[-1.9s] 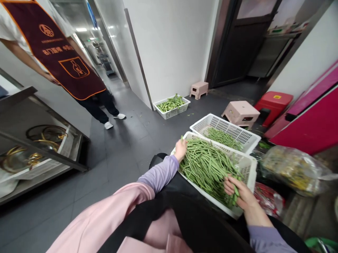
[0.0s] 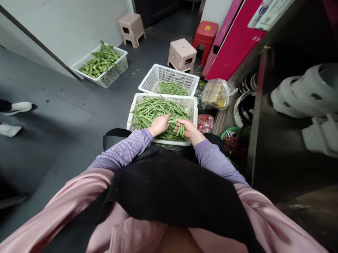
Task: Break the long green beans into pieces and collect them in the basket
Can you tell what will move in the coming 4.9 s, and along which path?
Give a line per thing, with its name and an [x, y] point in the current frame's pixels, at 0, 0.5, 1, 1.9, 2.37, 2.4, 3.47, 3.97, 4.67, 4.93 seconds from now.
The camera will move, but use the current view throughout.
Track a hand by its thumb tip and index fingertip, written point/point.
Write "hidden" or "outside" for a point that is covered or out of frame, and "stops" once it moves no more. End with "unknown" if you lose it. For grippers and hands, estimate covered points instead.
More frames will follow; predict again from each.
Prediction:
handful of green bean pieces: [180, 129] [182, 128] [183, 144] [180, 135] [176, 132] [176, 133] [178, 142] [183, 83] hidden hidden
left hand: [168, 123]/[170, 115] [170, 124]/[171, 120] [167, 135]/[167, 137] [158, 104]/[154, 112] [172, 116]/[166, 121] [171, 116]/[166, 120] [170, 134]/[168, 137] [163, 126]/[166, 123] [159, 123]/[161, 122] [159, 120]/[160, 120]
right hand: [173, 117]/[179, 120] [177, 118]/[182, 122] [166, 131]/[173, 132] [171, 130]/[175, 132] [170, 122]/[172, 127] [170, 123]/[172, 127] [167, 129]/[172, 134] [181, 69]/[181, 77] [180, 117]/[181, 116] [185, 118]/[186, 117]

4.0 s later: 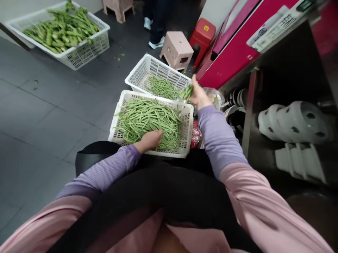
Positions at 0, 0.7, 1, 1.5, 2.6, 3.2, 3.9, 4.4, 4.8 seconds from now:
bunch of long green beans: hidden hidden hidden [189, 119] [150, 130] [153, 131] [155, 128] [147, 123] [147, 125]
left hand: [160, 139]/[162, 134] [155, 135]/[156, 132] [155, 132]/[156, 130] [163, 139]/[161, 140] [152, 114]/[150, 119] [153, 113]/[153, 121] [165, 130]/[159, 125] [159, 123]/[152, 121] [159, 123]/[152, 123]
right hand: [187, 78]/[185, 86] [174, 125]/[174, 123] [180, 126]/[179, 125] [185, 121]/[184, 119] [170, 151]/[172, 151] [163, 146]/[162, 137] [170, 134]/[175, 140] [172, 140]/[175, 146] [180, 138]/[182, 135]

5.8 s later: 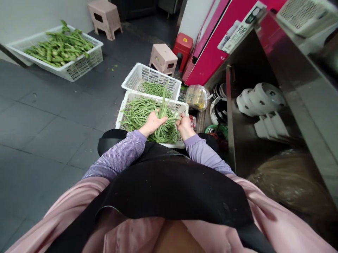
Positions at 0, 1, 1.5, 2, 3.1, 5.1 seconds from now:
bunch of long green beans: [162, 113] [152, 114] [151, 114] [156, 114] [152, 108] hidden
left hand: [168, 119]/[164, 117] [150, 97]/[151, 103] [154, 99]/[153, 105] [161, 104]/[158, 108] [162, 107]/[157, 109] unknown
right hand: [182, 112]/[183, 117] [162, 129]/[165, 133] [163, 128]/[166, 130] [162, 121]/[166, 124] [165, 120]/[169, 124] [172, 119]/[173, 124]

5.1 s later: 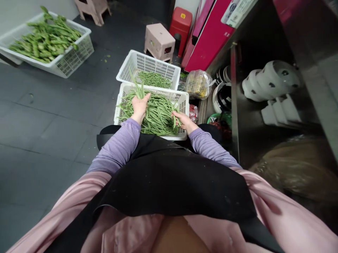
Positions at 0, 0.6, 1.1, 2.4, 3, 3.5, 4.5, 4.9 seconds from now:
bunch of long green beans: hidden [151, 109] [150, 100] [158, 110] [159, 107] [150, 108] [156, 110] [150, 108]
handful of green bean pieces: [175, 120] [168, 120] [173, 123] [170, 121] [170, 113] [169, 127] [171, 123] [172, 127]
right hand: [170, 110]/[172, 116] [159, 110]/[162, 118] [166, 116]/[171, 119] [164, 109]/[164, 115] [164, 113]/[166, 113] [157, 119]/[163, 121] [161, 113]/[164, 119] [161, 117]/[167, 122]

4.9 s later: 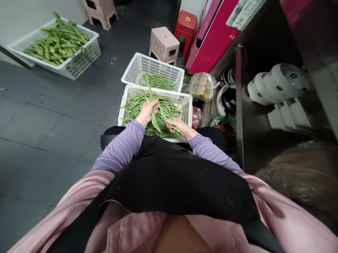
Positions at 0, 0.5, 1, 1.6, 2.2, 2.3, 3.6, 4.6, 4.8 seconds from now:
bunch of long green beans: [154, 110] [152, 103] [159, 106] [160, 111] [151, 107] [151, 107] [149, 99] [166, 109] [159, 109]
handful of green bean pieces: [175, 129] [178, 126] [181, 124] [183, 120] [177, 133] [176, 133] [178, 125] [178, 118] [183, 120]
left hand: [161, 99]/[159, 103] [160, 100]/[156, 102] [169, 109]/[163, 111] [169, 106]/[165, 110] [152, 91]/[153, 95] [152, 91]/[153, 95] [160, 98]/[156, 102] [170, 112]/[166, 113] [167, 105]/[164, 110]
right hand: [164, 119]/[169, 124] [169, 116]/[171, 121] [176, 112]/[179, 116] [174, 111]/[179, 114] [164, 125]/[169, 126] [164, 126]/[169, 126] [171, 111]/[175, 116] [176, 107]/[179, 111] [179, 109]/[183, 112]

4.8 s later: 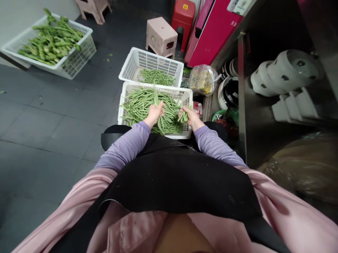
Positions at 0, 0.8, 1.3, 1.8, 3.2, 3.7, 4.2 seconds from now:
bunch of long green beans: [158, 107] [156, 100] [158, 106] [152, 102] [166, 108] [153, 109] [149, 105]
handful of green bean pieces: [183, 117] [171, 126] [171, 122] [177, 124] [185, 119] [168, 70] hidden
left hand: [166, 102]/[163, 107] [164, 101]/[162, 104] [168, 104]/[164, 106] [162, 96]/[157, 101] [173, 114]/[166, 117] [157, 95]/[156, 100] [144, 84]/[147, 94]
right hand: [179, 105]/[182, 109] [168, 129]/[174, 126] [160, 116]/[163, 115] [167, 114]/[170, 116] [174, 120]/[176, 119] unknown

